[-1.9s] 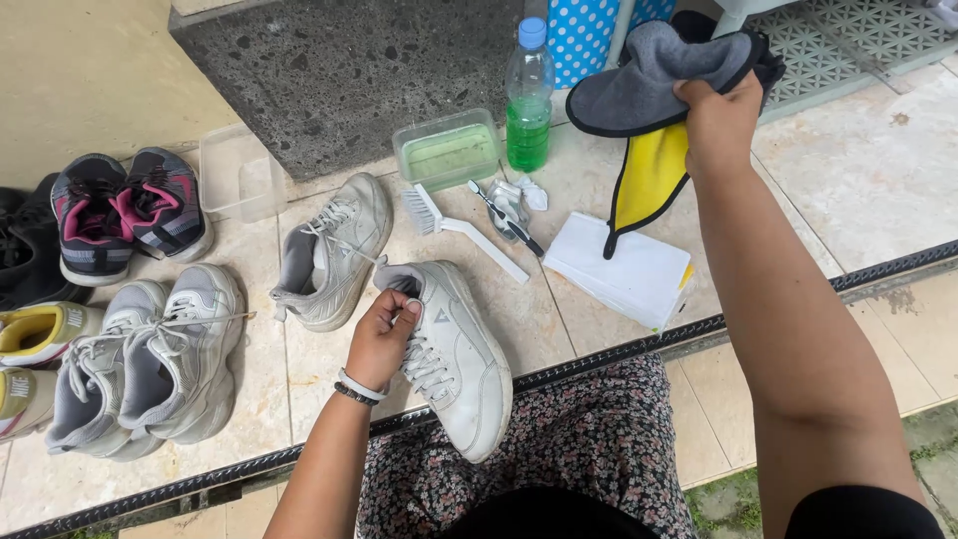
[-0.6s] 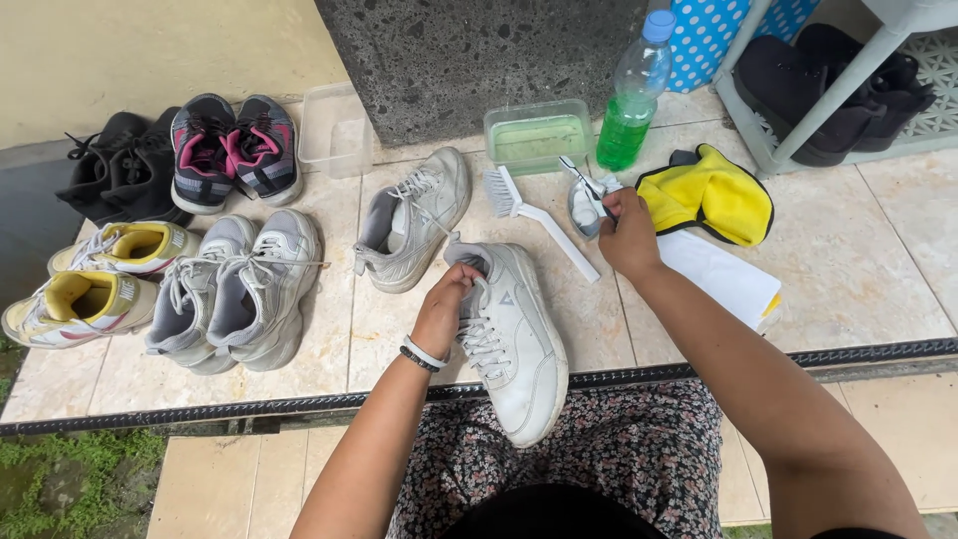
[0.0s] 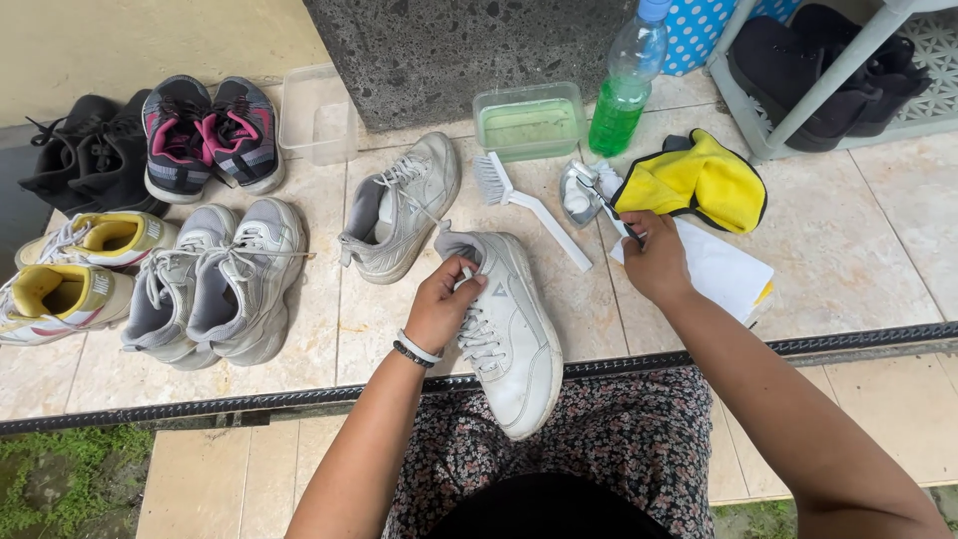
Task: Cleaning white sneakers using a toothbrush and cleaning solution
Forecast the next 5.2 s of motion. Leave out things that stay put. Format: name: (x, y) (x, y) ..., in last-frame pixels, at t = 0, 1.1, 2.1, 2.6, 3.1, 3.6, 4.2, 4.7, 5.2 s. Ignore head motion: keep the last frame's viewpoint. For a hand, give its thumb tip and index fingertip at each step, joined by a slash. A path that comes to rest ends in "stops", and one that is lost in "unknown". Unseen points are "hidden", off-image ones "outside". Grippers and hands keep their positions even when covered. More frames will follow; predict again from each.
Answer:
white sneaker with triangle logo: (506, 331) (511, 329) (508, 306) (502, 314) (525, 322) (543, 281) (493, 296) (510, 311) (504, 312)
black and white toothbrush: (605, 204) (616, 187) (552, 335) (555, 341) (566, 320) (614, 296) (559, 321) (586, 286) (561, 275)
left hand: (481, 281)/(479, 276) (481, 290)/(488, 277) (482, 267)/(477, 258) (482, 277)/(474, 277) (492, 295)/(474, 275) (479, 288)/(518, 267) (510, 313)/(519, 339) (510, 302)/(479, 321) (453, 321)/(446, 294)
right hand: (631, 240)/(628, 219) (638, 222)/(637, 200) (591, 373)/(581, 344) (598, 371)/(583, 346) (613, 354)/(596, 326) (632, 359)/(632, 330) (590, 367)/(582, 335) (610, 328)/(602, 311) (585, 315)/(584, 300)

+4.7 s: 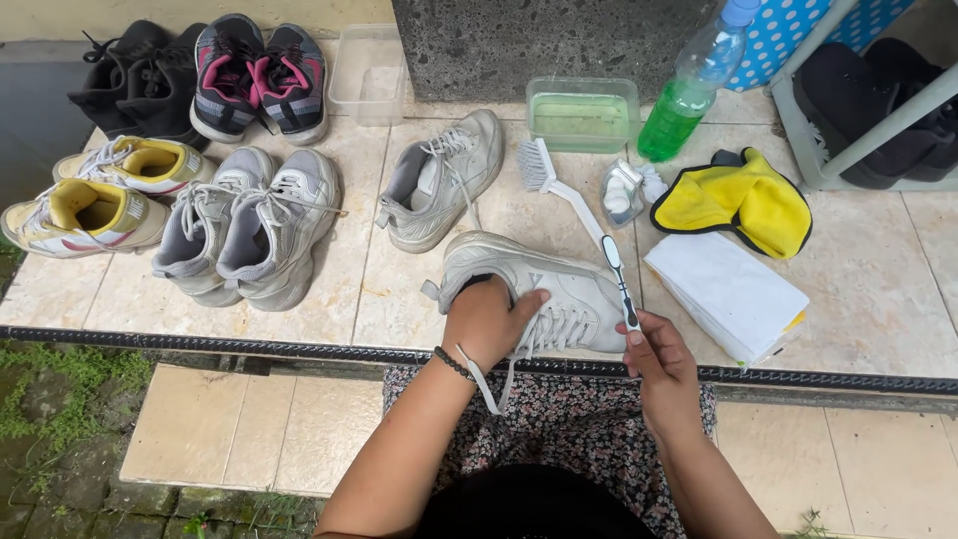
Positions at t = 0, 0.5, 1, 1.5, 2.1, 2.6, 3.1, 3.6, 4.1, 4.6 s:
white sneaker with triangle logo: (539, 299) (531, 300) (531, 302) (530, 272) (538, 287) (539, 284) stops
black and white toothbrush: (621, 284) (597, 271) (592, 263) (576, 254) (580, 306) (573, 290) (569, 312) (583, 290) (573, 289) (560, 288)
left hand: (542, 290)/(504, 306) (481, 301)/(478, 273) (479, 307)/(535, 278) (513, 314)/(528, 263) (526, 331)/(529, 260) (526, 330)/(524, 255) (542, 330)/(532, 256) (550, 307)/(530, 254) (547, 335)/(526, 251) (539, 333)/(504, 234)
right hand: (635, 332)/(629, 314) (612, 315)/(612, 300) (605, 297)/(604, 280) (598, 302)/(595, 284) (606, 353)/(602, 322) (595, 336)/(589, 307) (579, 366)/(576, 332) (594, 338)/(594, 308) (587, 334)/(582, 305) (577, 333)/(571, 302)

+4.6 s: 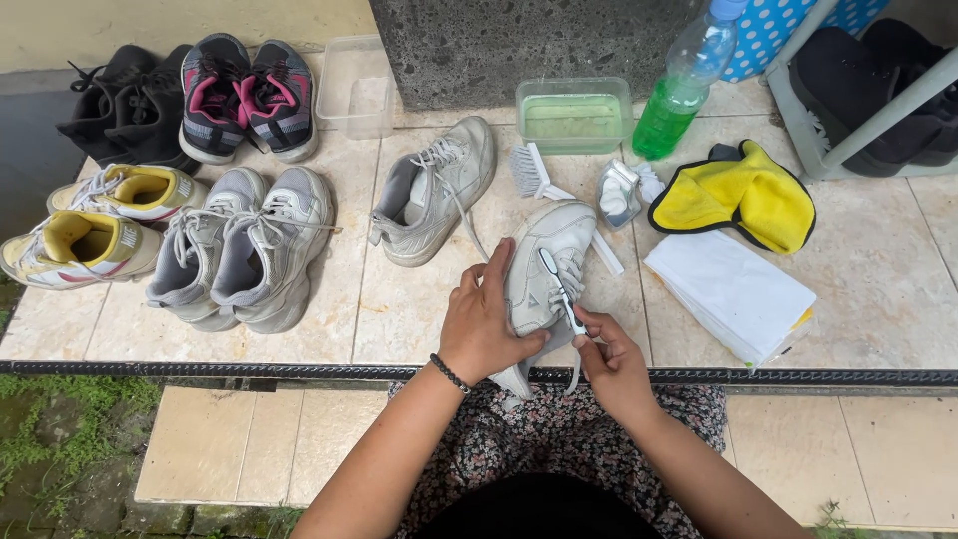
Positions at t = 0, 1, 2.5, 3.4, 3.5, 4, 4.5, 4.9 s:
black and white toothbrush: (561, 293) (552, 305) (546, 310) (554, 294) (555, 284) (542, 299) (540, 317) (537, 308)
left hand: (541, 342)/(502, 243) (524, 313)/(493, 242) (509, 303)/(491, 240) (512, 308)/(494, 241) (515, 308)/(496, 241) (507, 303)/(487, 238) stops
right hand: (580, 339)/(574, 307) (569, 352)/(560, 321) (550, 359)/(551, 329) (562, 340)/(561, 310) (566, 332)/(563, 302) (549, 348)/(548, 315) (547, 371)/(545, 338) (549, 358)/(544, 324)

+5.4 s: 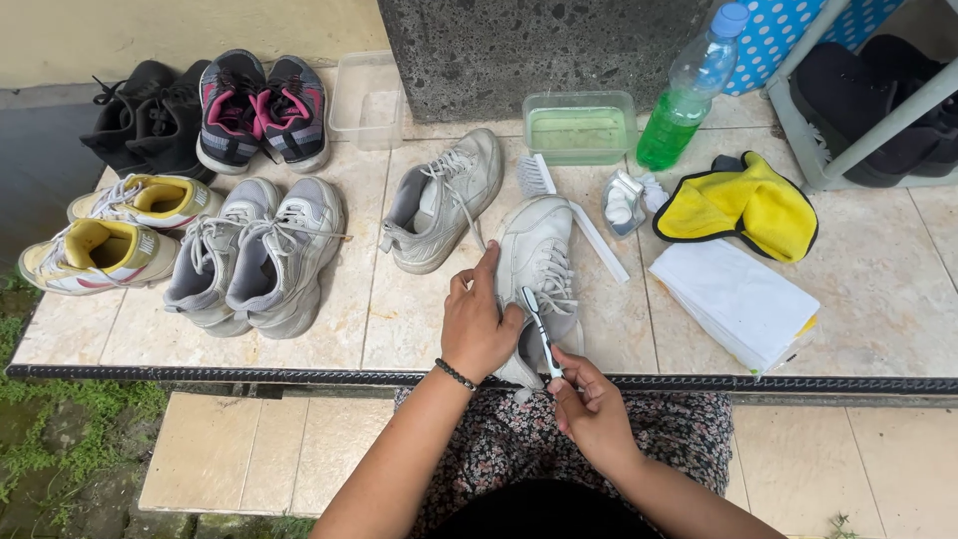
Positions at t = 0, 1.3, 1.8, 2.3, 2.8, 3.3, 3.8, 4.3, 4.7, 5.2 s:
white sneaker with triangle logo: (536, 284) (536, 287) (540, 288) (533, 287) (536, 288) (537, 288) (515, 285) stops
black and white toothbrush: (542, 332) (545, 319) (550, 335) (546, 331) (551, 308) (553, 288) (604, 291) (565, 245) (551, 243) (544, 235)
left hand: (511, 310)/(491, 244) (515, 311)/(498, 248) (517, 314)/(501, 249) (509, 315)/(495, 252) (517, 322)/(505, 257) (520, 323)/(507, 256) (503, 314)/(491, 247) (538, 269)/(504, 234) (516, 277)/(502, 239) (513, 274)/(506, 229)
right hand: (558, 383)/(552, 351) (552, 370)/(552, 335) (555, 389)/(555, 355) (553, 381)/(553, 348) (558, 356)/(558, 328) (559, 335)/(561, 306) (621, 316)/(613, 295) (591, 273)/(583, 258) (581, 267)/(569, 254) (571, 257)/(560, 245)

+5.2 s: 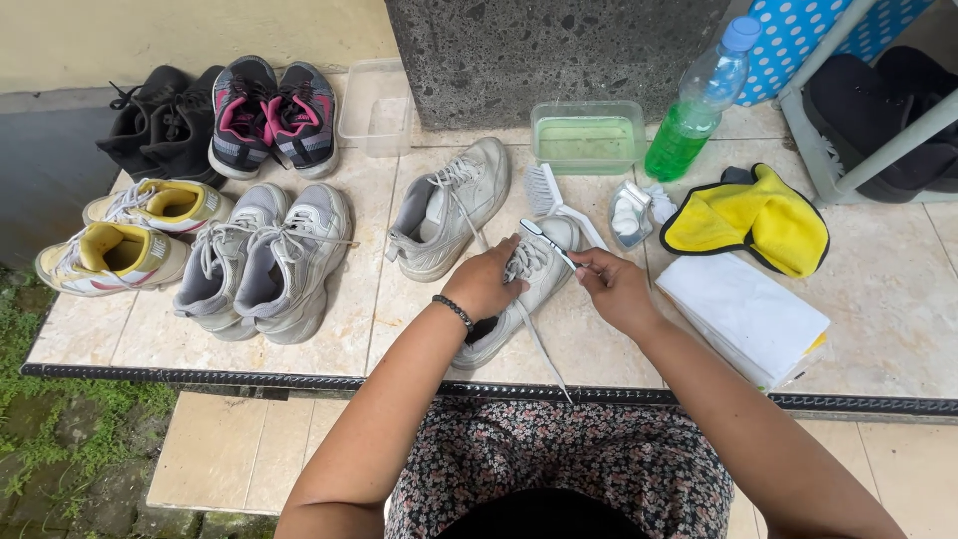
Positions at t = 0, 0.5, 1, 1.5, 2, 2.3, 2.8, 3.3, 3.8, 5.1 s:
black and white toothbrush: (552, 246) (553, 249) (552, 252) (547, 247) (550, 249) (567, 266) (570, 262) (560, 263) (560, 262) (574, 269)
right hand: (579, 269)/(568, 256) (580, 272)/(568, 259) (582, 274)/(571, 261) (573, 268)/(561, 253) (576, 272)/(565, 258) (591, 288)/(579, 276) (599, 284)/(586, 273) (586, 282)/(576, 270) (585, 281)/(574, 269) (607, 292)/(595, 281)

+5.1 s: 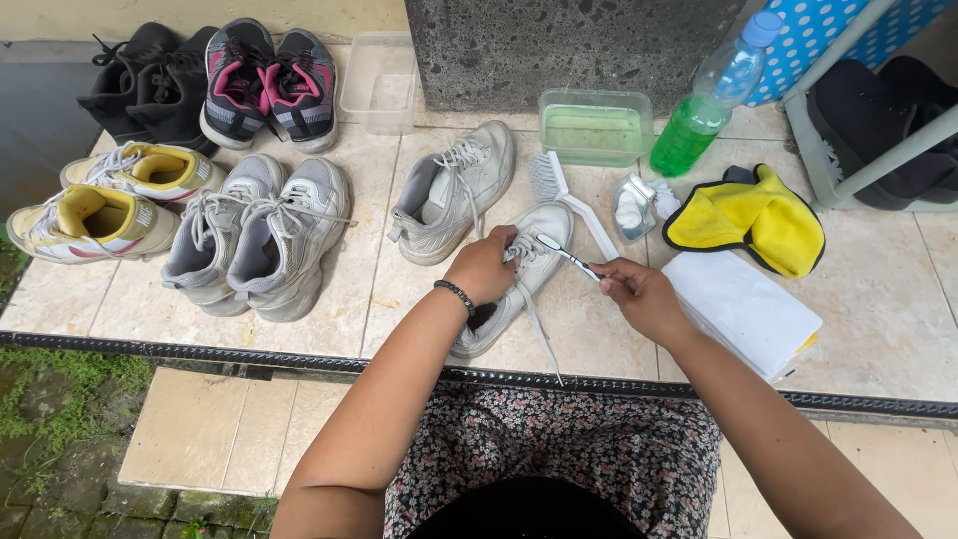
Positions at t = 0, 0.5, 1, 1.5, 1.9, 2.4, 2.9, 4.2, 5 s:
black and white toothbrush: (572, 258) (570, 204) (561, 213) (566, 207) (559, 208) (568, 202) (567, 203) (578, 213) (564, 264)
left hand: (514, 264)/(508, 235) (509, 264)/(514, 232) (511, 265)/(517, 233) (509, 267)/(515, 235) (510, 268)/(517, 236) (509, 268)/(516, 236) (507, 267)/(515, 235) (508, 263)/(514, 232) (508, 243)/(509, 227)
right hand: (603, 282)/(592, 270) (608, 224)/(591, 208) (598, 219)/(580, 214) (602, 208)/(584, 206) (595, 202)/(574, 199) (603, 197)/(581, 195) (601, 198)/(581, 195) (616, 218)/(594, 209) (580, 302)/(572, 281)

